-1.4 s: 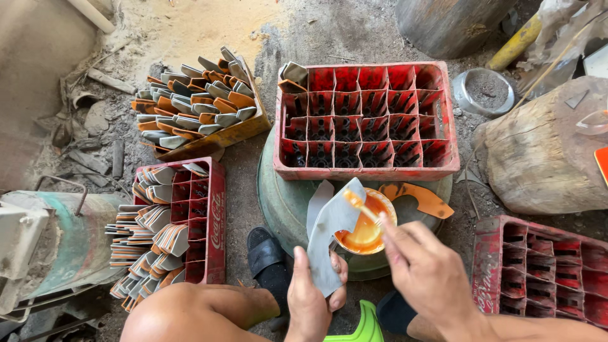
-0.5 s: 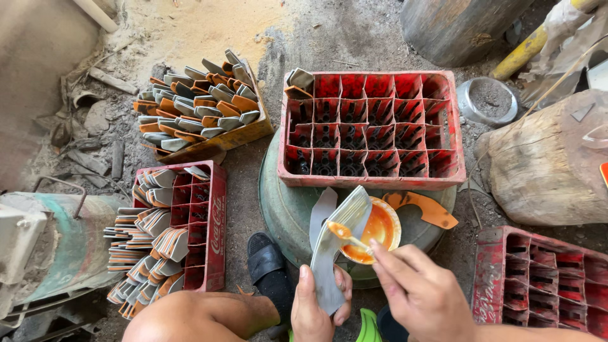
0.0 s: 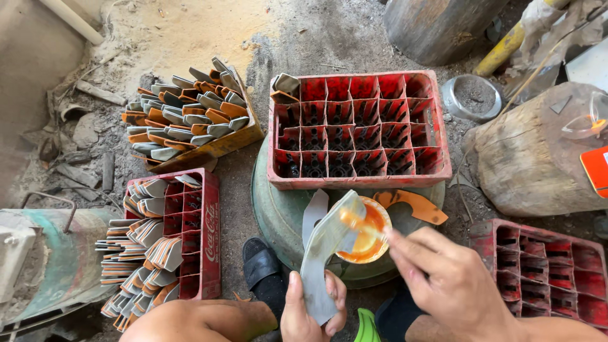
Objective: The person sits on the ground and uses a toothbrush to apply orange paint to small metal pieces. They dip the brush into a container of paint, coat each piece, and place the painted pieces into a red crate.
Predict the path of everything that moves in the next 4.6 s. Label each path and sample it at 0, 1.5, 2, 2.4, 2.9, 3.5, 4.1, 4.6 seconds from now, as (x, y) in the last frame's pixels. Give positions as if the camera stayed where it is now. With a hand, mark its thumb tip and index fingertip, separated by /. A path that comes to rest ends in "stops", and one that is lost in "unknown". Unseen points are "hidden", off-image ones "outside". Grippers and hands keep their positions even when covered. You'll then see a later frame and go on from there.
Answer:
toothbrush with orange-stained bristles: (382, 236) (406, 218) (401, 240) (368, 255) (350, 290) (348, 280) (387, 236) (374, 244)
left hand: (288, 273)/(328, 290) (291, 281)/(332, 295) (287, 276)/(327, 294) (284, 279)/(334, 293) (276, 281)/(337, 287) (269, 280)/(332, 256) (269, 285)/(327, 269) (281, 277)/(321, 279)
right hand: (399, 261)/(390, 235) (415, 249)/(414, 220) (412, 256)/(410, 225) (381, 277)/(371, 248) (375, 297)/(357, 273) (376, 294)/(361, 270) (391, 260)/(388, 233) (390, 261)/(383, 238)

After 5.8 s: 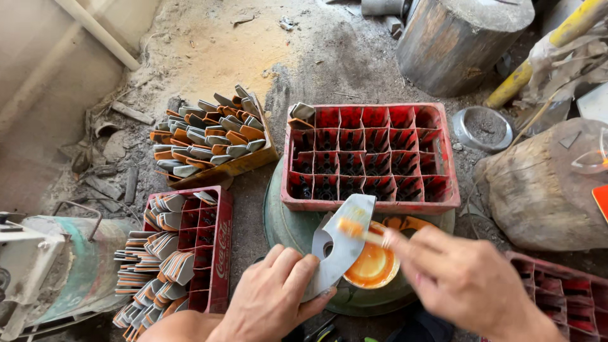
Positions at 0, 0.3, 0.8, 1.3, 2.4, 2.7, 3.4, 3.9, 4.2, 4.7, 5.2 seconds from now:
toothbrush with orange-stained bristles: (382, 240) (408, 205) (378, 263) (355, 252) (403, 204) (405, 199) (369, 261) (369, 251) (363, 256) (365, 264) (356, 262)
curved gray flat piece: (340, 255) (339, 242) (343, 245) (336, 252) (341, 248) (341, 251) (325, 247) (322, 247) (319, 241) stops
left hand: (329, 294)/(314, 258) (325, 286)/(312, 252) (327, 287)/(313, 256) (326, 292)/(313, 261) (325, 290)/(316, 259) (323, 291)/(313, 262) (324, 308)/(285, 233) (324, 307)/(289, 233) (325, 305)/(288, 229) stops
right hand: (406, 268)/(391, 239) (419, 241)/(404, 213) (404, 260)/(392, 237) (382, 263)/(372, 233) (403, 234)/(397, 208) (407, 228)/(404, 204) (395, 277)/(383, 254) (391, 278)/(375, 249) (387, 284)/(370, 253) (386, 286)/(369, 260) (376, 283)/(362, 256)

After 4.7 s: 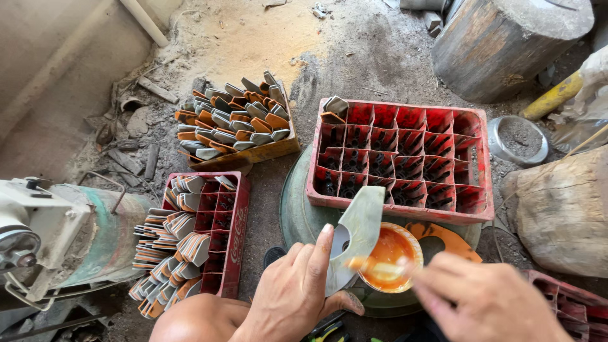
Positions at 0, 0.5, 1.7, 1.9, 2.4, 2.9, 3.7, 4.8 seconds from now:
toothbrush with orange-stained bristles: (395, 270) (387, 267) (419, 260) (411, 257) (385, 258) (398, 266) (439, 275) (425, 259)
curved gray flat piece: (355, 244) (354, 240) (379, 269) (361, 269) (313, 254) (308, 248) (380, 308) (368, 303)
left hand: (357, 310)/(322, 226) (356, 309)/(324, 227) (410, 337)/(387, 260) (381, 308)/(369, 260) (329, 286)/(324, 256) (326, 276)/(321, 245) (371, 333)/(394, 304) outside/(385, 321)
right hand: (416, 296)/(401, 266) (407, 292)/(394, 262) (377, 301)/(409, 299) (387, 288)/(398, 265) (392, 277)/(382, 253) (407, 284)/(399, 262) (451, 293)/(441, 270) (438, 290)/(436, 266)

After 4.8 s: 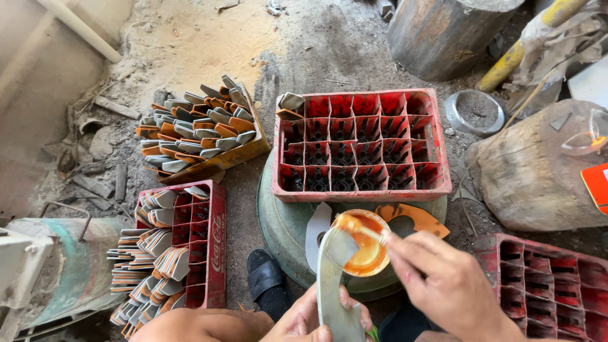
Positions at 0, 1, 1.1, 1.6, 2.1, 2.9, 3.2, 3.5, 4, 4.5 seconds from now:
toothbrush with orange-stained bristles: (380, 238) (369, 234) (385, 218) (421, 204) (383, 220) (386, 216) (413, 180) (418, 180) (408, 209) (405, 188)
curved gray flat piece: (331, 288) (319, 270) (319, 275) (342, 242) (336, 208) (338, 215) (349, 222) stops
left hand: (327, 332)/(349, 302) (311, 315)/(340, 297) (319, 309)/(340, 297) (316, 281)/(326, 249) (300, 238)/(322, 201) (304, 241)/(326, 208) (305, 241)/(333, 213) (306, 244)/(333, 215) stops
right hand: (395, 266)/(390, 244) (380, 257)/(375, 231) (392, 241)/(390, 217) (427, 224)/(422, 198) (393, 230)/(388, 210) (402, 228)/(393, 206) (417, 197)/(415, 177) (425, 202)/(422, 180) (416, 213)/(410, 194) (419, 205)/(414, 187)

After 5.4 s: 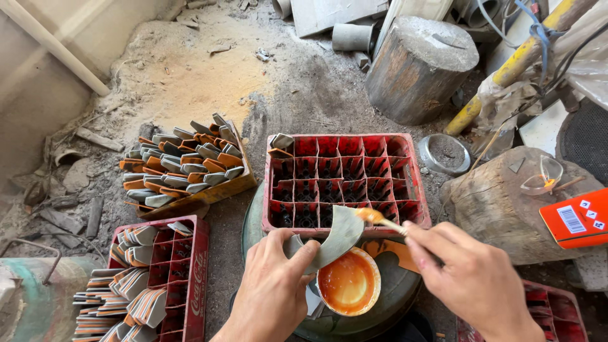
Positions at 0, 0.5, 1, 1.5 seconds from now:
toothbrush with orange-stained bristles: (402, 230) (395, 243) (371, 258) (411, 229)
curved gray flat piece: (329, 250) (324, 247) (332, 253) (350, 273)
left hand: (301, 283)/(317, 243) (297, 280)/(313, 237) (301, 285)/(317, 242) (323, 306)/(340, 260)
right hand: (407, 249)/(405, 228) (402, 255)/(399, 235) (384, 272)/(375, 249) (400, 268)/(382, 212)

